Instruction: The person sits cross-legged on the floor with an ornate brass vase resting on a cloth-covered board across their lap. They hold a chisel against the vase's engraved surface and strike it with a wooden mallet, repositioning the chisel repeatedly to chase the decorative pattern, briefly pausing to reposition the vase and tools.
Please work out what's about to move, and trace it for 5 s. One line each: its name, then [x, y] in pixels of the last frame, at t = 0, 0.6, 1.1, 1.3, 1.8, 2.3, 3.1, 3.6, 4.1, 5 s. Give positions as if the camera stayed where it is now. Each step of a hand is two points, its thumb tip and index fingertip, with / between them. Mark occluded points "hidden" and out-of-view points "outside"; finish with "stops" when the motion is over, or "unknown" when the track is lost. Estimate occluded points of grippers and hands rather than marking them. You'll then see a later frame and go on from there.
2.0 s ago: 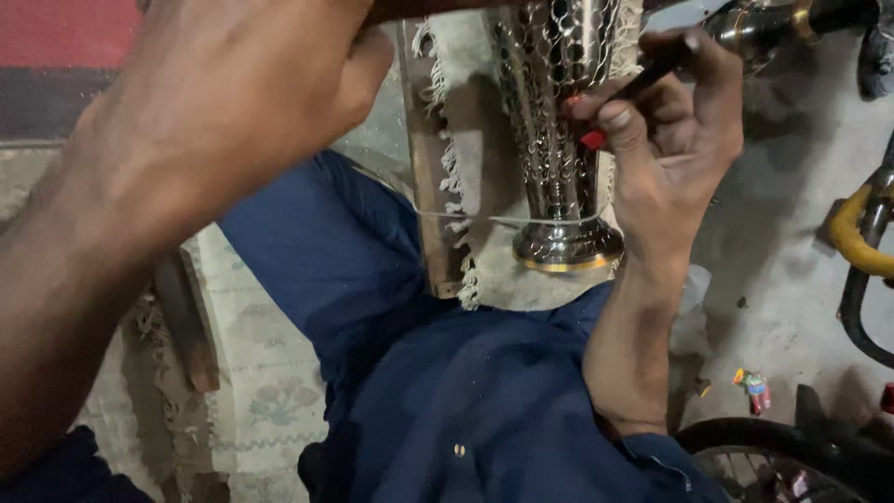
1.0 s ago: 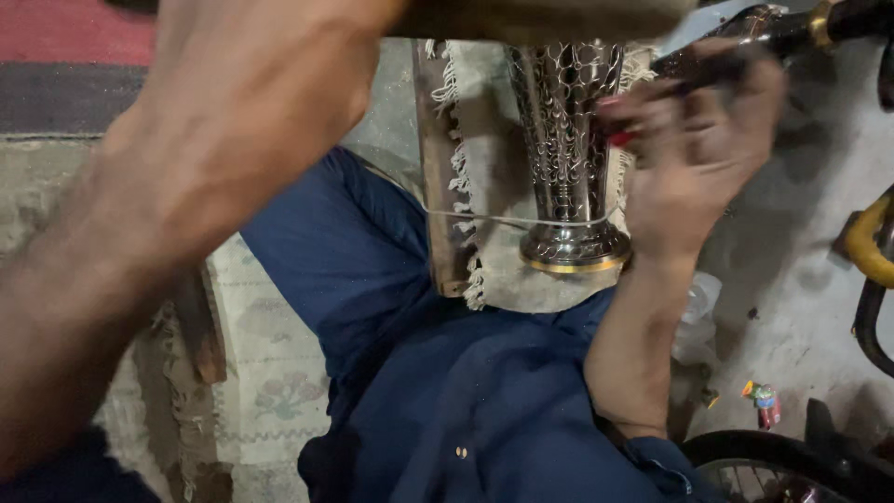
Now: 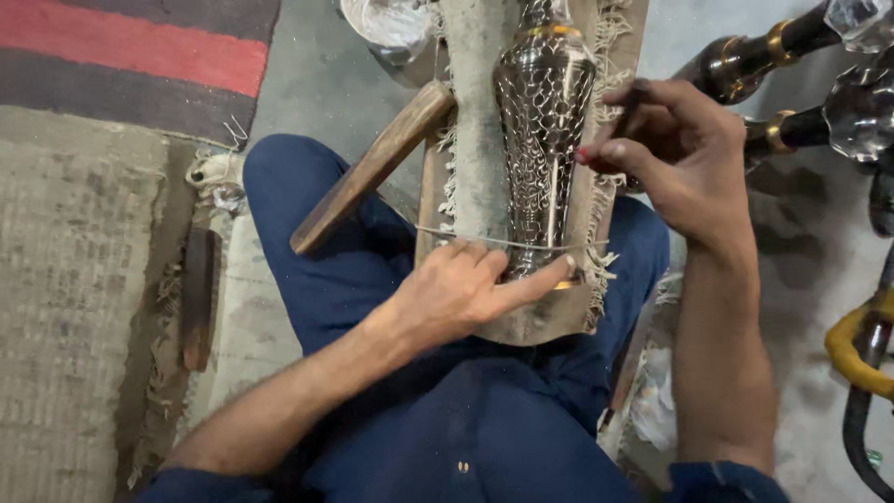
wooden mallet stick: [373, 168] [377, 177] [384, 177] [388, 149] [437, 118] [409, 112] [383, 110] [414, 118] [415, 111] [404, 124]
dark metal chisel: [623, 119] [542, 111] [536, 113] [532, 115] [534, 111] [532, 112] [537, 116] [540, 115] [541, 101] [521, 110]
left hand: [505, 281]/[575, 257] [373, 209]/[363, 168] [402, 240]/[384, 187] [401, 216]/[380, 155] [401, 179]/[414, 90] [381, 174]/[402, 83] [382, 154]/[368, 67] [371, 155]/[387, 76] [376, 159]/[392, 59] [368, 172]/[373, 89]
right hand: [609, 142]/[613, 99] [551, 137]/[538, 75] [543, 145]/[532, 84] [545, 143]/[529, 81] [545, 143]/[529, 87] [545, 141]/[528, 95] [551, 140]/[533, 97] [552, 139]/[538, 111] [552, 129]/[532, 88] [545, 136]/[520, 90]

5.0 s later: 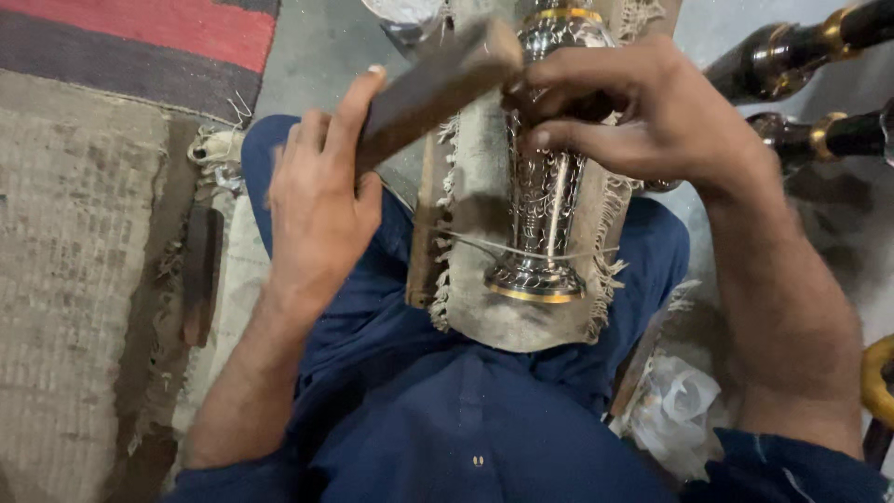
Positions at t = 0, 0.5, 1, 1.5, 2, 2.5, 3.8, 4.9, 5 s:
wooden mallet stick: [394, 115] [338, 108] [403, 99] [353, 79] [376, 83] [403, 88] [393, 104] [366, 122] [375, 117]
dark metal chisel: [522, 105] [534, 91] [537, 95] [539, 95] [541, 96] [539, 98] [517, 96] [562, 96] [557, 100]
left hand: [357, 164]/[359, 75] [394, 175]/[358, 111] [367, 149]/[351, 59] [366, 134]/[348, 42] [359, 141]/[364, 52] [361, 130]/[361, 44] [357, 140]/[341, 59] [377, 189]/[352, 124] [375, 183]/[354, 107]
right hand: [549, 135]/[522, 83] [547, 123]/[543, 70] [544, 120]/[540, 66] [544, 123]/[539, 74] [544, 127]/[540, 81] [555, 125]/[531, 69] [532, 127]/[514, 68] [562, 131]/[560, 68] [559, 131]/[559, 69]

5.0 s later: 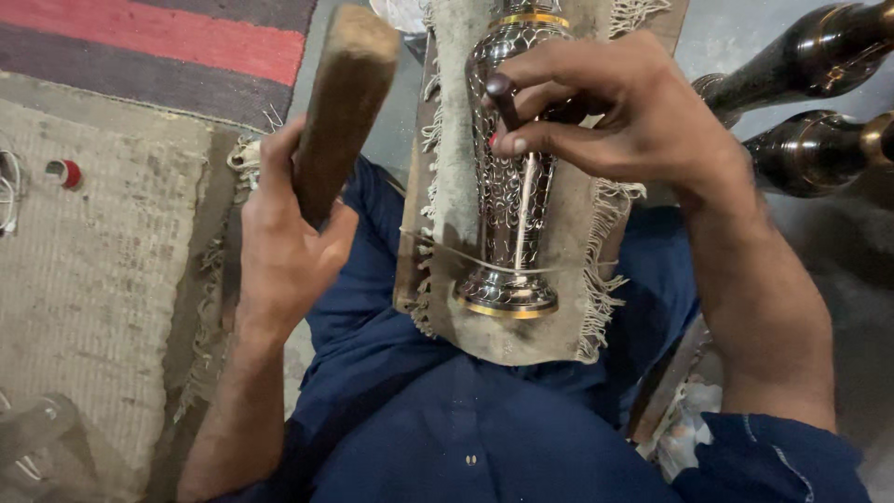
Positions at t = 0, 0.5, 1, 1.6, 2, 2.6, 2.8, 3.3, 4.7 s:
wooden mallet stick: [332, 133] [370, 122] [302, 111] [317, 116] [329, 117] [350, 120] [352, 125] [321, 103] [373, 156]
dark metal chisel: [507, 110] [504, 117] [502, 120] [499, 123] [498, 127] [501, 121] [503, 123] [482, 112] [577, 145]
left hand: [339, 194]/[305, 125] [331, 164]/[300, 88] [320, 156]/[283, 72] [306, 152]/[269, 63] [308, 152]/[294, 73] [308, 151]/[299, 74] [310, 152]/[293, 71] [336, 167]/[296, 89] [373, 186]/[364, 151]
right hand: [514, 142]/[503, 79] [511, 146]/[493, 92] [512, 149]/[494, 91] [519, 148]/[489, 93] [521, 150]/[490, 98] [519, 149]/[483, 98] [520, 146]/[486, 100] [510, 138]/[477, 83] [533, 171]/[579, 124]

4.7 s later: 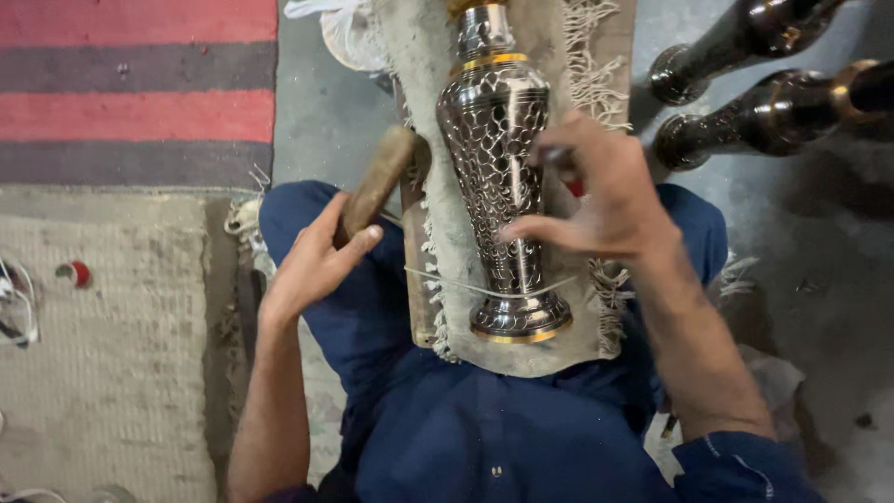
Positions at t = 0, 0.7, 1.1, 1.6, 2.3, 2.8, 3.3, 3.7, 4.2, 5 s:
wooden mallet stick: [366, 200] [376, 180] [352, 206] [352, 206] [345, 172] [340, 110] [233, 68] [326, 98] stops
dark metal chisel: [562, 163] [655, 119] [680, 231] [698, 222] [532, 158] [547, 165] [539, 162] [533, 158] [537, 157] [544, 155]
engraved metal vase with gold bands: [497, 151] [497, 151] [492, 152] [493, 153] [478, 163] stops
left hand: [373, 230]/[357, 198] [363, 178]/[355, 140] [579, 339]/[611, 308] [552, 350]/[558, 357] [349, 226]/[339, 186] [276, 147]/[301, 63] [230, 70]/[283, 46] [237, 126]/[254, 50] [276, 130]/[269, 89] [264, 98]/[316, 94]
right hand: [524, 195]/[559, 144] [639, 102]/[654, 89] [657, 209]/[674, 230] [688, 214]/[695, 207] [508, 166]/[531, 125] [523, 175]/[556, 149] [503, 177]/[521, 154] [523, 164]/[541, 149] [519, 163]/[534, 149] [534, 161]/[548, 145]

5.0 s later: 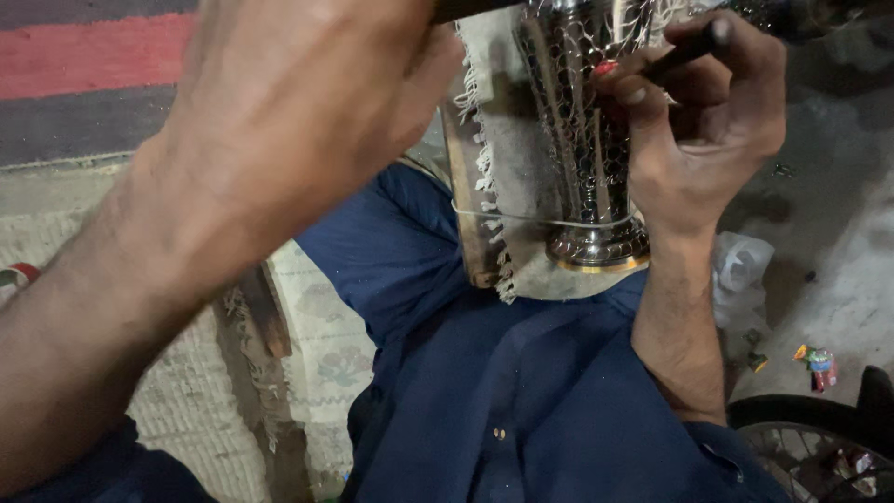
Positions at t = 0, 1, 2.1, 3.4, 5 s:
dark metal chisel: [670, 60] [665, 61] [680, 40] [690, 22] [673, 24]
left hand: [365, 10]/[436, 0] [387, 7]/[402, 25] [395, 2]/outside outside outside
right hand: [648, 68]/[688, 47] [635, 75]/[677, 50] [645, 49]/[694, 18] [643, 41]/[700, 1] [642, 49]/outside

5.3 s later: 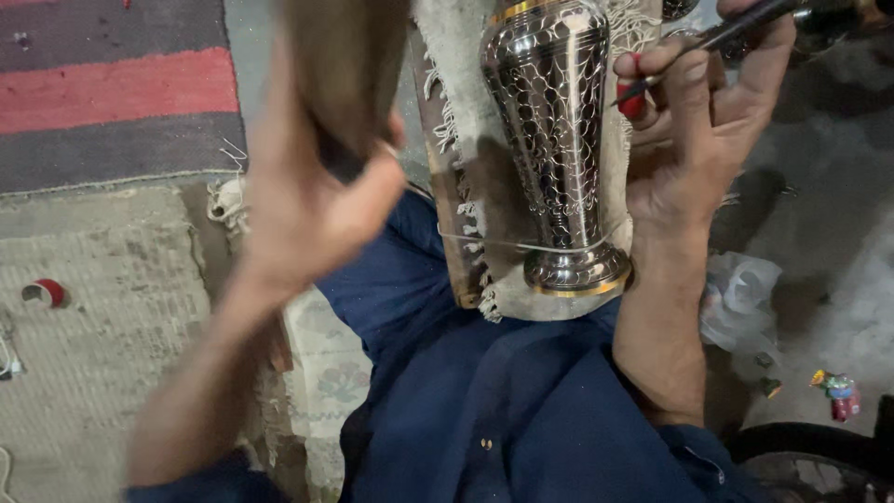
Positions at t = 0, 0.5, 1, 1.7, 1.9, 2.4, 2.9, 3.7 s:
wooden mallet stick: [346, 77] [372, 122] [370, 63] [323, 42] [332, 33] [331, 22] [349, 1] outside
dark metal chisel: [705, 45] [651, 42] [608, 36] [613, 39] [611, 34] [610, 35] [610, 27] [606, 28]
left hand: [393, 155]/[355, 55] [440, 185]/[421, 124] [357, 128]/[334, 36] [272, 68]/[277, 34] [307, 70]/[295, 56] [283, 52]/[297, 53] [280, 33]/outside [277, 3]/outside
right hand: [695, 65]/[732, 22] [612, 65]/[646, 28] [592, 59]/[612, 6] [587, 56]/[619, 2] [589, 57]/[620, 9] [581, 57]/[621, 3] stops

